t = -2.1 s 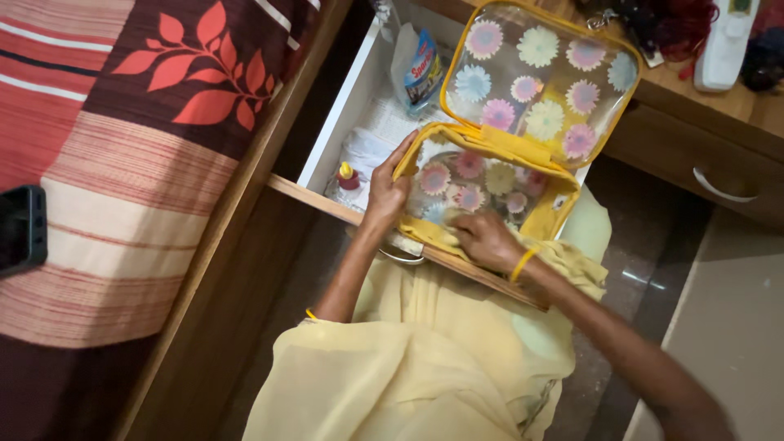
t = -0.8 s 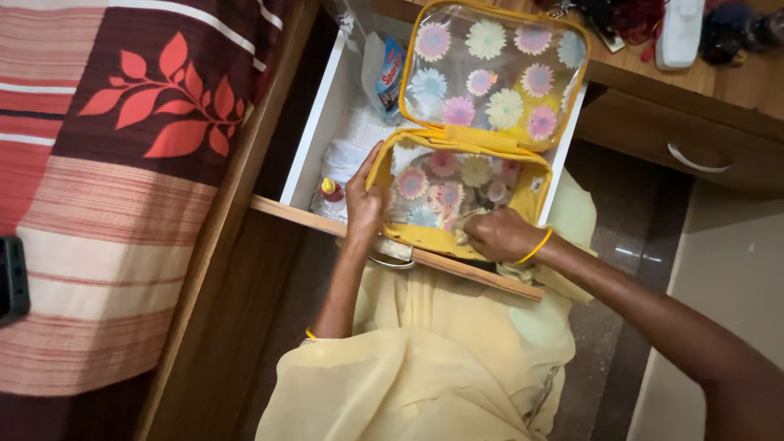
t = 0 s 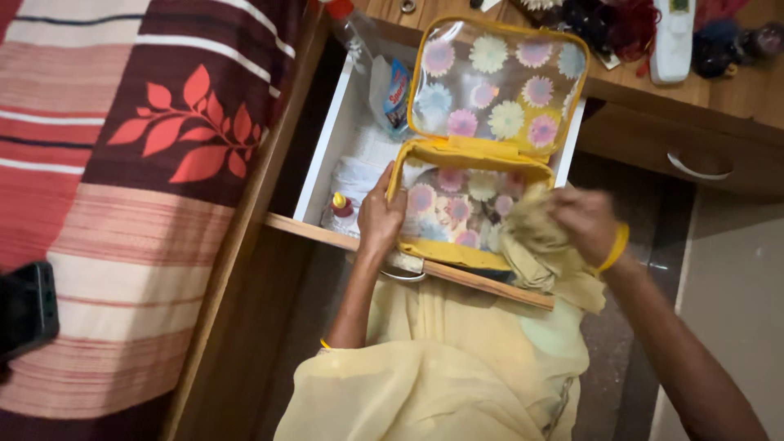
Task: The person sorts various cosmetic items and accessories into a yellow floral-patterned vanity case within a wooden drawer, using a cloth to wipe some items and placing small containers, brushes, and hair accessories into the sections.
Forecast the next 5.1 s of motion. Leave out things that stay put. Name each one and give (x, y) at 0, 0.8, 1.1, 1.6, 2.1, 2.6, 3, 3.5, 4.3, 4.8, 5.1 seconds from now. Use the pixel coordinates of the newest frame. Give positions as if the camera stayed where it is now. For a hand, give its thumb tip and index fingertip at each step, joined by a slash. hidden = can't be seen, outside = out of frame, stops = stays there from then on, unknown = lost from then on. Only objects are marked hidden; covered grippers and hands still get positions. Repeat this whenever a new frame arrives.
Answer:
yellow floral vanity case: (480, 153) (474, 152) (473, 157) (452, 194) (452, 203) (453, 195) stops
pale yellow wiping cloth: (546, 251) (583, 222) (574, 220) (561, 220) (553, 254) (521, 223) (524, 243) (540, 241) (531, 238) (522, 244) (523, 233)
left hand: (399, 188)/(389, 160) (415, 100)/(420, 80) (406, 104)/(414, 87) (367, 221)/(392, 180) (432, 212)/(426, 175) (404, 203)/(422, 181) (398, 205)/(426, 181) (390, 207)/(418, 188) (375, 192)/(393, 174) (361, 200)/(396, 191) (363, 203)/(384, 183)
right hand: (547, 216)/(540, 212) (650, 130)/(635, 136) (594, 112)/(587, 117) (530, 248)/(528, 223) (534, 208)/(523, 186) (425, 208)/(410, 177) (423, 243)/(411, 211) (411, 233)/(398, 208) (400, 222)/(382, 201) (383, 236)/(372, 217) (396, 203)/(381, 183)

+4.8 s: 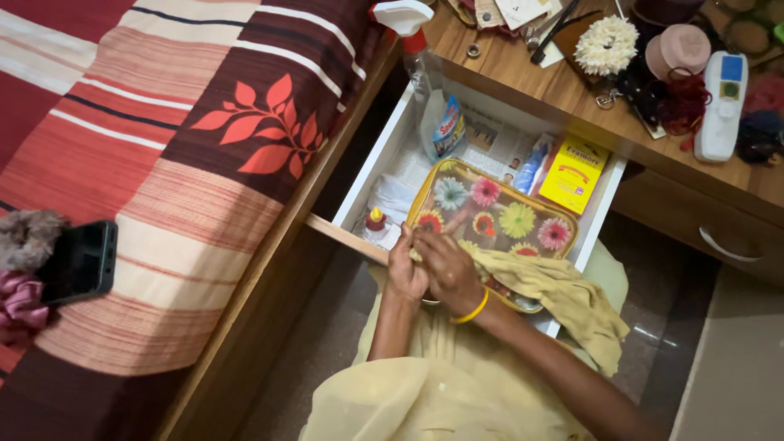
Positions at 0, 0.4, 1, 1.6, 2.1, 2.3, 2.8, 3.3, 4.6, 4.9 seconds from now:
yellow floral vanity case: (490, 233) (492, 229) (493, 231) (495, 234) (494, 232) (497, 236) (494, 236) (496, 239) (501, 231) (528, 220)
pale yellow wiping cloth: (561, 292) (561, 281) (574, 292) (613, 289) (600, 319) (616, 314) (613, 316) (615, 319) (612, 338) (629, 308)
left hand: (404, 219)/(439, 216) (405, 223)/(427, 206) (410, 217)/(432, 193) (406, 231)/(436, 205) (469, 244)/(489, 234) (470, 250)/(484, 229) (465, 248)/(478, 225) (470, 251)/(487, 230) (478, 232)/(458, 198) (498, 159)/(471, 76)
right hand: (423, 259)/(417, 239) (439, 229)/(429, 207) (460, 255)/(447, 237) (545, 225)/(545, 204) (500, 288)/(498, 270) (539, 269)/(534, 251) (545, 292)/(533, 278) (541, 276)/(544, 257) (578, 267)/(578, 239) (647, 216)/(635, 179)

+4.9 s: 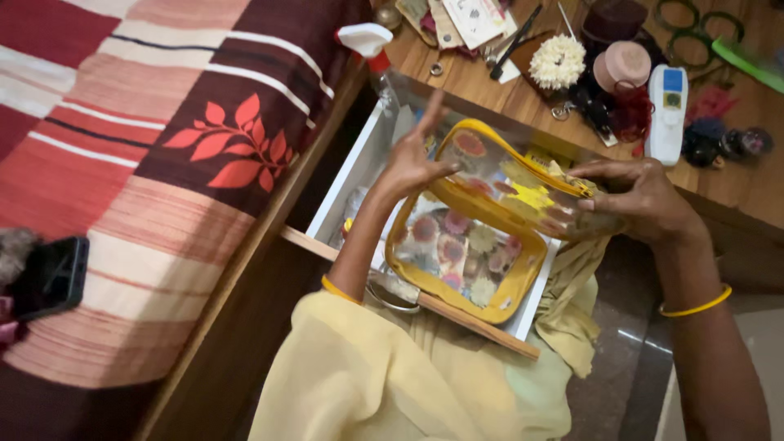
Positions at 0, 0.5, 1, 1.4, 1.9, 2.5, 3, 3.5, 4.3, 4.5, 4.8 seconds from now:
yellow floral vanity case: (484, 220) (480, 201) (482, 195) (484, 199) (482, 202) (502, 198) (498, 204) (491, 201) stops
pale yellow wiping cloth: (570, 294) (597, 233) (544, 203) (576, 233) (565, 281) (613, 264) (576, 290) stops
white digital thermometer: (665, 114) (665, 114) (665, 114) (665, 114) (665, 114) (665, 114) (665, 114) (665, 114) (696, 96) (677, 87) (478, 164)
left hand: (451, 165)/(421, 91) (442, 130)/(447, 130) (444, 126)/(452, 134) (442, 132)/(450, 140) (441, 131)/(445, 145) (433, 211)/(415, 162) (418, 213)/(414, 188) (418, 207)/(412, 185) (412, 213)/(409, 192) (417, 216)/(410, 194) (392, 198)/(392, 184)
right hand: (582, 208)/(569, 174) (657, 151)/(661, 137) (451, 140)/(452, 125) (543, 131)/(545, 130) (538, 187)/(539, 183) (690, 259)/(689, 253) (553, 330)/(569, 331) (648, 170)/(663, 168) (677, 135)/(697, 126) (658, 134)/(681, 123) (511, 193)/(509, 184)

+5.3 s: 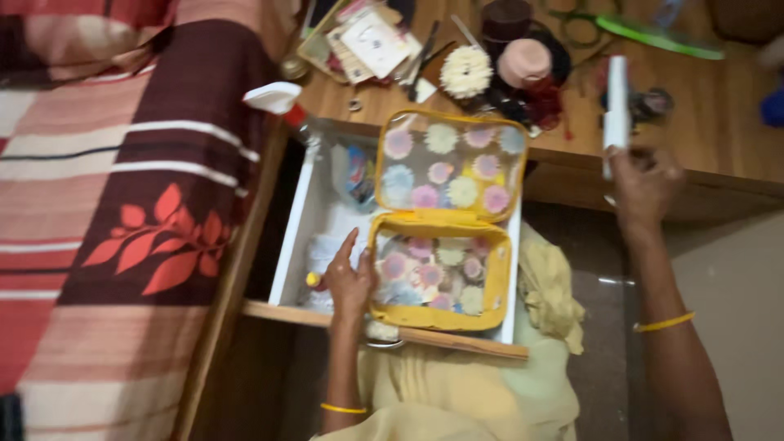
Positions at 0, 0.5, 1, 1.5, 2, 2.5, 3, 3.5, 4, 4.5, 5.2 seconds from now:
white digital thermometer: (616, 113) (704, 131) (689, 124) stops
round pink jar: (524, 62) (524, 62) (524, 62) (518, 65) (533, 61) (459, 281) (458, 289) (455, 295) stops
left hand: (365, 250)/(354, 229) (370, 255)/(360, 233) (375, 252)/(366, 231) (376, 256)/(365, 235) (384, 255)/(367, 228) (378, 252)/(362, 228) (377, 249)/(362, 225) (375, 249)/(361, 225) (376, 250)/(362, 227) (373, 247)/(359, 225) (365, 234)/(361, 218)
right hand: (613, 151)/(624, 149) (689, 156)/(706, 158) (568, 134)/(582, 120) (505, 73)/(531, 53) (526, 76)/(547, 37) (466, 304)/(454, 256) (467, 311)/(447, 264) (457, 310)/(445, 272) (455, 318)/(442, 274) (412, 346)/(414, 334) outside

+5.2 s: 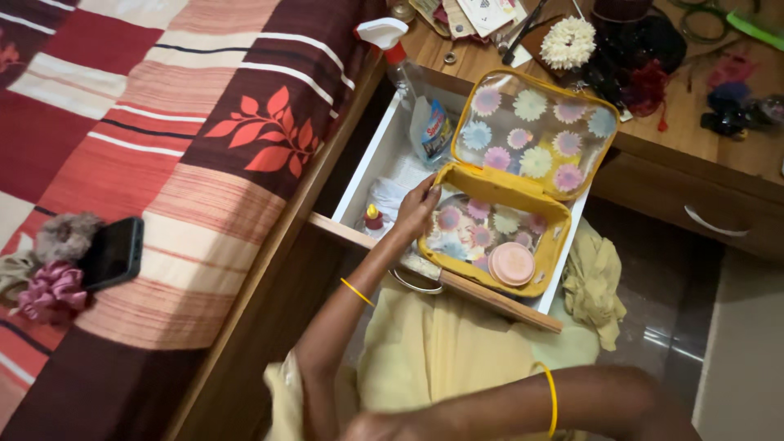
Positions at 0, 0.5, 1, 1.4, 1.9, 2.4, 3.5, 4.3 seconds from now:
white flower hair accessory: (568, 43) (568, 43) (568, 43) (564, 51) (479, 183) (445, 210) (453, 210) (453, 210)
red and black hair accessory bunch: (636, 89) (636, 89) (636, 89) (636, 89) (636, 89) (636, 89) (631, 116) (690, 99)
left hand: (437, 189)/(436, 176) (435, 192)/(438, 180) (439, 207)/(433, 182) (439, 206)/(432, 182) stops
right hand: (378, 436)/(369, 414) (389, 361)/(373, 354) (560, 97)/(568, 93) (563, 80)/(574, 65) (490, 191)/(493, 184) (459, 236)/(456, 215) (631, 120)/(640, 102) (697, 95)/(701, 84)

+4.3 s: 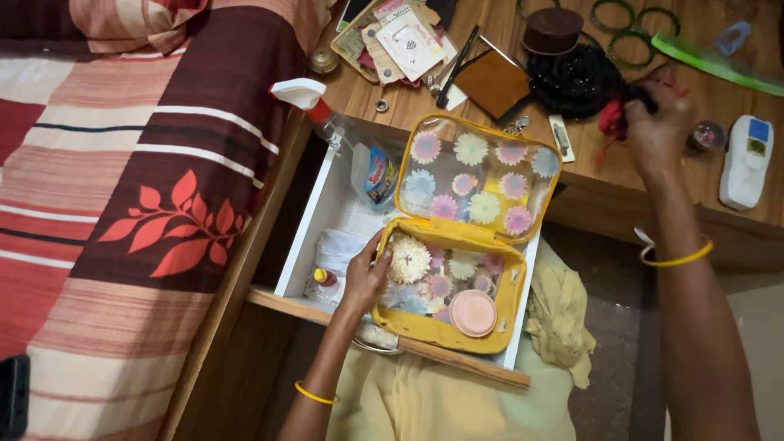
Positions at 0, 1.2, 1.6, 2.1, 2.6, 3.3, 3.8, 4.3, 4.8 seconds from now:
red and black hair accessory bunch: (622, 113) (421, 300) stops
hair clip on small white card: (561, 137) (561, 137) (561, 122) (458, 252) hidden hidden hidden hidden hidden
small silver metal trinket: (518, 124) (518, 124) (518, 124) (518, 124) (509, 117) (531, 107) (486, 209) (477, 261) hidden
brown leather wallet: (492, 83) (492, 83) (492, 83) (492, 83) (492, 83) (492, 83) (492, 83) (492, 83) (477, 66)
right hand: (628, 108)/(630, 96) (551, 146)/(554, 145) (553, 131)/(570, 124) (472, 264)/(471, 256) (510, 124)/(514, 124) (533, 102)/(538, 102) (496, 209)/(488, 207) (480, 263)/(488, 251) (479, 115)/(507, 96)

